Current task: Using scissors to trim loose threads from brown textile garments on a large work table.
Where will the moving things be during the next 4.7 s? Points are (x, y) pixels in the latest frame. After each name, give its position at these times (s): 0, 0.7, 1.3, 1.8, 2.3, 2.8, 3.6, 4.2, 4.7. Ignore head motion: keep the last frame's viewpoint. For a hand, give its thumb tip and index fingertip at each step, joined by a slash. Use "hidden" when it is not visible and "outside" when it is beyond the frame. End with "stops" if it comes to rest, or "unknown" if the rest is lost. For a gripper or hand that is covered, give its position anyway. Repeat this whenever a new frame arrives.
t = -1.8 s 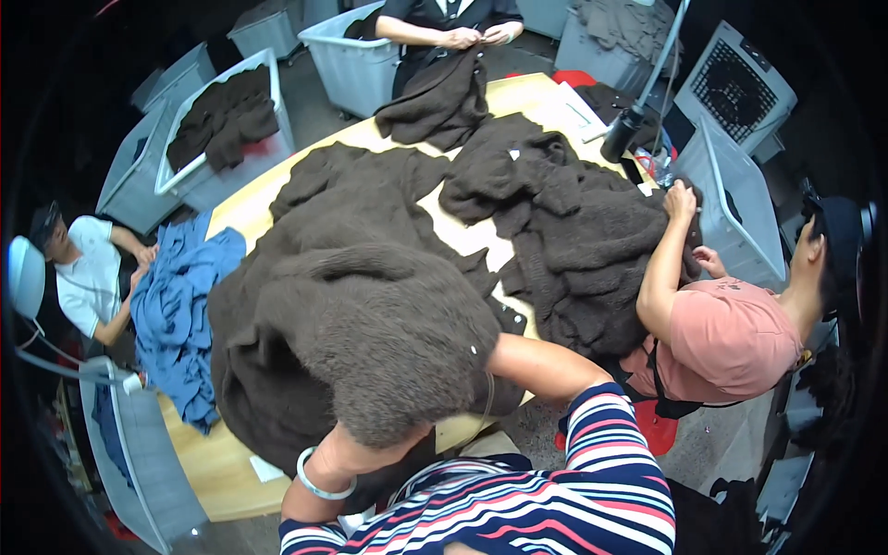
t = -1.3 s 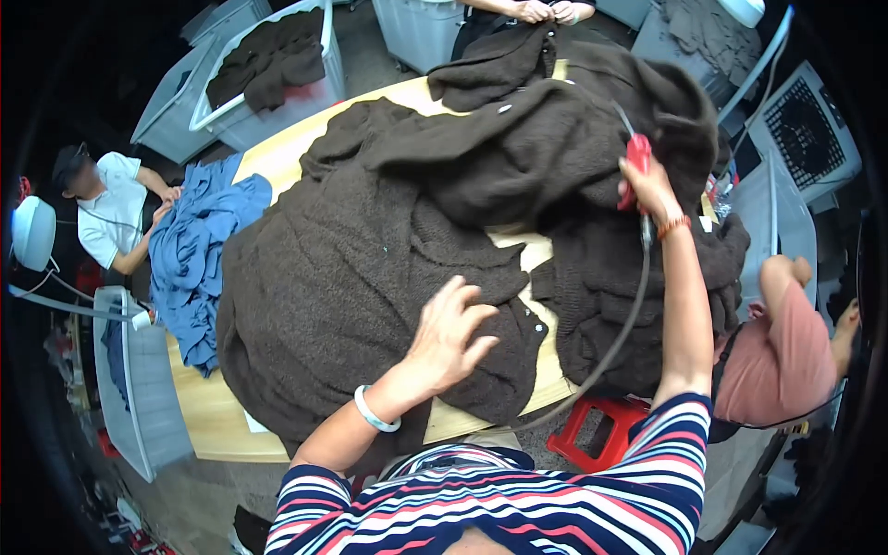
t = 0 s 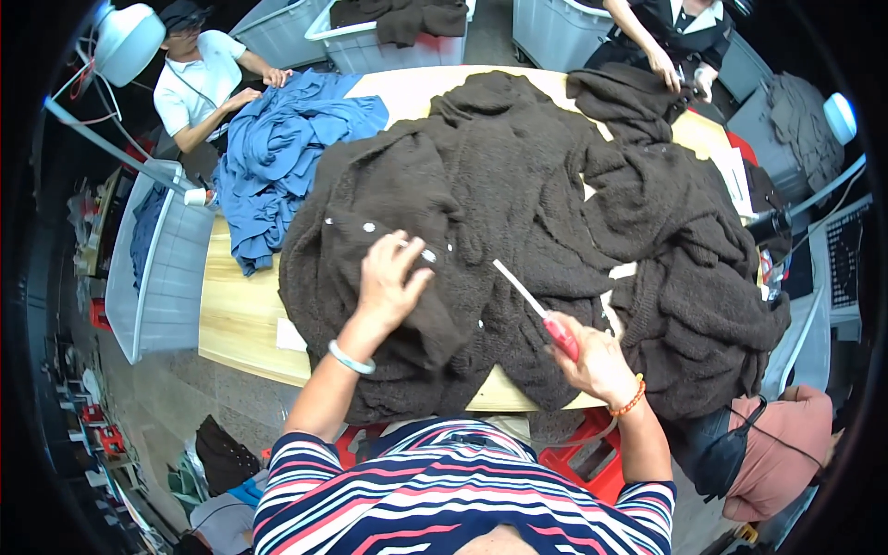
red-handled tool with long metal tip: (555, 327) (458, 294) (501, 330) (465, 291) (488, 317) (472, 317) (542, 364) (528, 334) (504, 326)
brown knit cardigan: (388, 236) (367, 235) (381, 234) (389, 228) (387, 228) (387, 228) (383, 235) (372, 202) (373, 188)
left hand: (420, 273)/(414, 244) (450, 312)/(455, 295) (386, 215)/(373, 196) (394, 224)/(388, 218) (423, 273)/(416, 245) (438, 294)/(443, 274) (411, 361)/(435, 342) (294, 293)/(279, 270) (401, 195)/(386, 151)
right hand: (552, 353)/(555, 318) (472, 314)/(482, 297) (503, 350)/(509, 330) (468, 315)/(481, 302) (491, 335)/(500, 323) (486, 335)/(499, 328) (541, 382)/(552, 371) (517, 354)/(533, 358) (499, 347)/(516, 349)

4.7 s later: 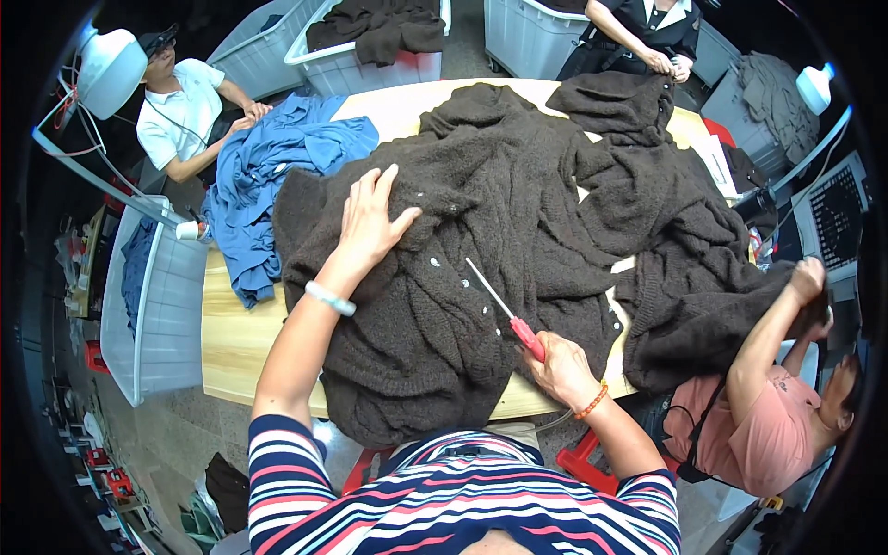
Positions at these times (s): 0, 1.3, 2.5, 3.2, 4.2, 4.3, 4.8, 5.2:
red-handled tool with long metal tip: (523, 332) (450, 292) (481, 262) (489, 272) (481, 259) (492, 258) (461, 310) (451, 334)
brown knit cardigan: (382, 208) (373, 210) (383, 199) (391, 196) (385, 191) (385, 192) (400, 189) (369, 210)
left hand: (410, 213)/(391, 170) (368, 244)/(369, 236) (402, 222)/(395, 223) (405, 212)/(402, 210) (415, 221)/(413, 218) (413, 222)/(410, 217) (380, 250)/(373, 245) (365, 289)/(360, 283)
right hand: (522, 353)/(538, 353) (463, 315)/(469, 299) (490, 285)/(499, 275) (497, 296)/(502, 282) (499, 276)/(504, 266) (504, 275)/(510, 265) (489, 324)/(488, 312) (476, 350)/(479, 339)

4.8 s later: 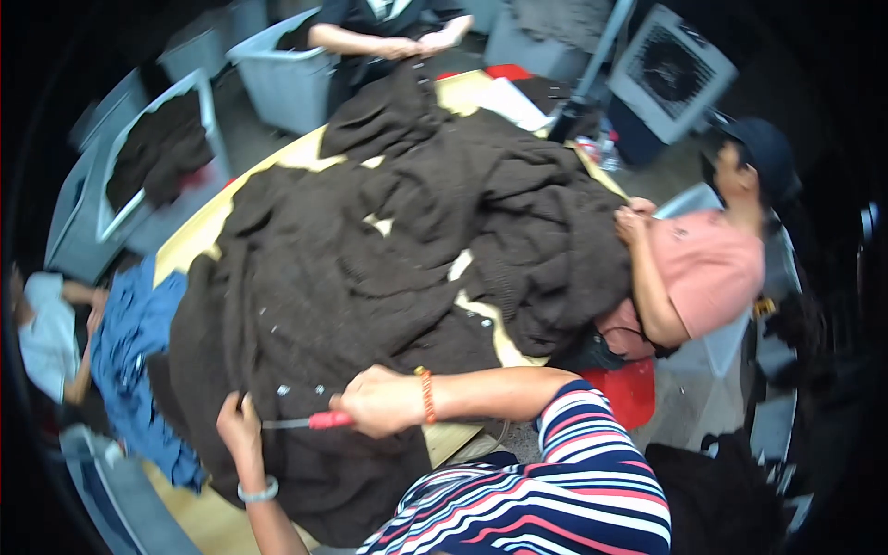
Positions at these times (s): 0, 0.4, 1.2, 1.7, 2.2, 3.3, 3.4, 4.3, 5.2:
red-handled tool with long metal tip: (326, 420) (334, 441) (370, 468) (365, 461) (357, 448) (313, 452) (357, 391) (547, 133) (389, 399)
brown knit cardigan: (229, 333) (220, 362) (235, 411) (223, 387) (226, 373) (204, 381) (233, 362) (472, 145) (439, 186)
brown knit cardigan: (326, 382) (326, 382) (326, 382) (326, 382) (326, 382) (326, 382) (326, 382) (326, 382) (282, 383)
left hand: (246, 395)/(240, 393) (261, 428)/(255, 424) (287, 458)/(286, 459) (217, 473)/(214, 471) (221, 464)/(220, 463) (169, 432)/(159, 420) (272, 422)/(246, 414) (550, 251)/(548, 239) (303, 389)/(301, 388)
right hand: (355, 418)/(349, 407) (362, 442)/(359, 431) (389, 469)/(386, 455) (386, 459)/(382, 450) (381, 443)/(374, 435) (342, 442)/(333, 436) (320, 427)/(308, 420) (550, 150)/(556, 138) (409, 404)/(400, 389)

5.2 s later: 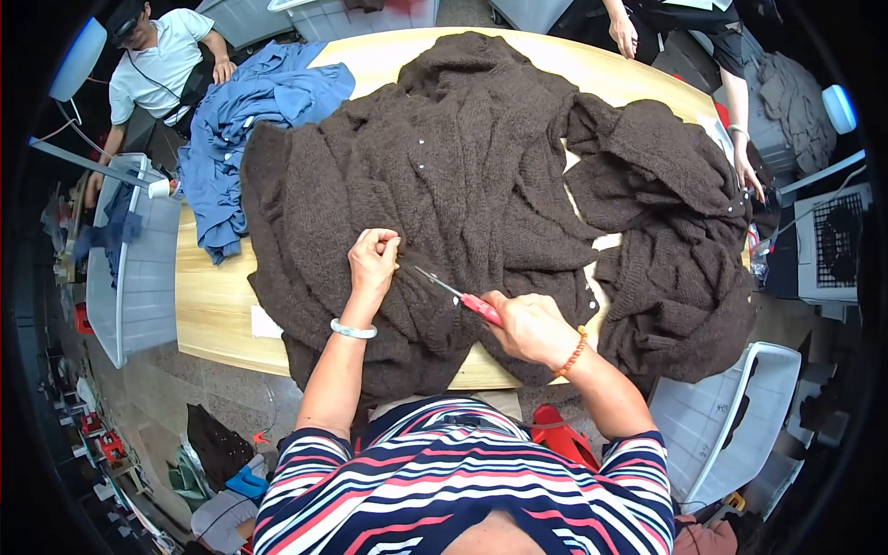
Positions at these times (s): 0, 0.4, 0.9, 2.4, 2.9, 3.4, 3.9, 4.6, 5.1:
red-handled tool with long metal tip: (476, 305) (467, 308) (492, 340) (496, 361) (493, 369) (475, 344) (507, 341) (462, 358) (530, 318)
brown knit cardigan: (375, 222) (373, 224) (369, 227) (369, 237) (368, 240) (376, 229) (373, 253) (374, 242) (386, 224)
left hand: (393, 239)/(391, 238) (390, 242)/(385, 225) (425, 291)/(423, 267) (420, 298)/(419, 291) (423, 314)/(428, 307) (411, 264)/(410, 259) (323, 264)/(323, 258) (364, 317)/(364, 308) (459, 244)/(432, 205)
right hand: (490, 322)/(492, 304) (476, 326)/(482, 311) (504, 357)/(511, 347) (506, 379)/(511, 367) (504, 388)/(512, 379) (490, 365)/(499, 356) (507, 362)/(514, 346) (477, 375)/(480, 362) (527, 333)/(534, 323)

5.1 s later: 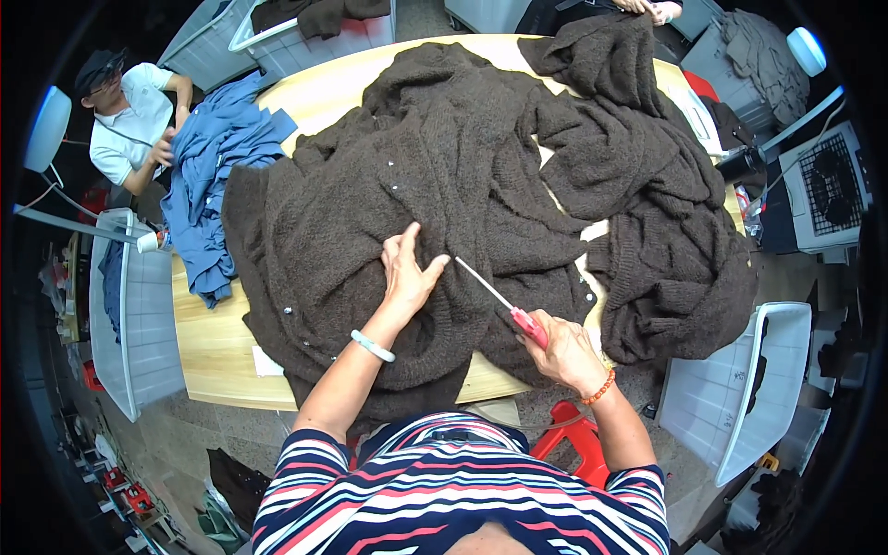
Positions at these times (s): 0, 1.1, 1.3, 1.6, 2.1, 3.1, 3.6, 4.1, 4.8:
red-handled tool with long metal tip: (524, 321) (522, 338) (508, 350) (515, 344) (538, 349) (546, 286) (531, 278) (515, 282) (546, 291)
brown knit cardigan: (368, 250) (385, 233) (379, 241) (374, 257) (372, 245) (382, 244) (383, 234) (386, 233) (384, 243)
left hand: (443, 258)/(410, 224) (434, 240)/(424, 224) (431, 246)/(431, 236) (427, 274)/(426, 262) (442, 278)/(448, 287) (449, 253)/(450, 251) (417, 224)/(418, 217) (424, 238)/(422, 229) (446, 268)/(444, 269)
right hand: (524, 337)/(529, 326) (526, 353)/(534, 342) (520, 364)/(527, 351) (525, 361)/(529, 348) (544, 366)/(550, 349) (556, 308)/(564, 295) (544, 292)/(547, 280) (530, 293)/(538, 279) (563, 304)/(563, 293)

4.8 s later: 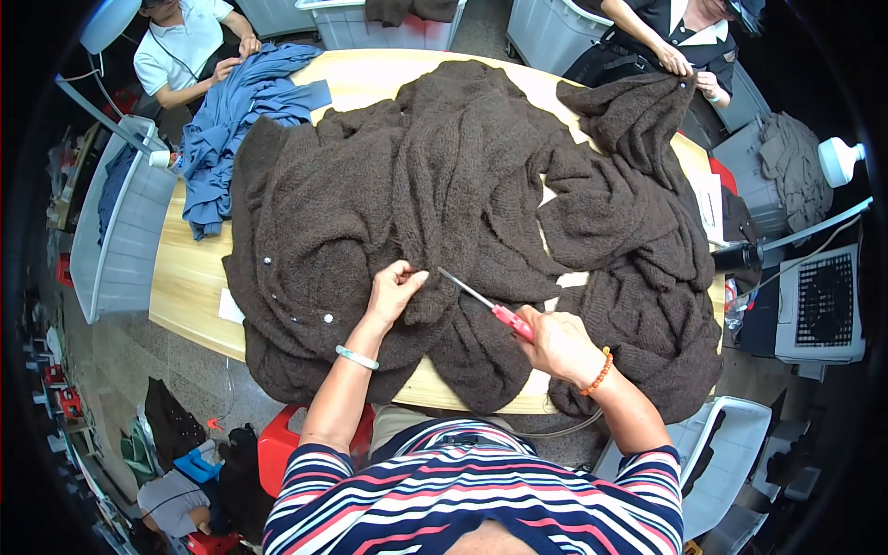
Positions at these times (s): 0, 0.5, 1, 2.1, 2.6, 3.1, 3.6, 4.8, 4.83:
red-handled tool with long metal tip: (508, 318) (505, 345) (508, 313) (504, 351) (519, 340) (461, 362) hidden (604, 363) (594, 358)
brown knit cardigan: (375, 229) (378, 231) (379, 228) (369, 237) (379, 250) (388, 226) (632, 338) (652, 333) (652, 333)
left hand: (424, 270)/(421, 271) (431, 267)/(430, 264) (414, 222)/(417, 212) (427, 282)/(431, 276) (350, 300)/(317, 286) (348, 357)/(330, 344) (471, 434)/(468, 423) (408, 316)/(397, 289) (393, 314)/(375, 284)
right hand: (520, 335)/(523, 324) (520, 358)/(527, 347) (517, 329)/(526, 319) (520, 363)/(530, 354) (526, 357)/(532, 346) (480, 370)/(484, 360) (596, 346)/(610, 300) (608, 378)/(606, 353) (599, 373)/(597, 348)

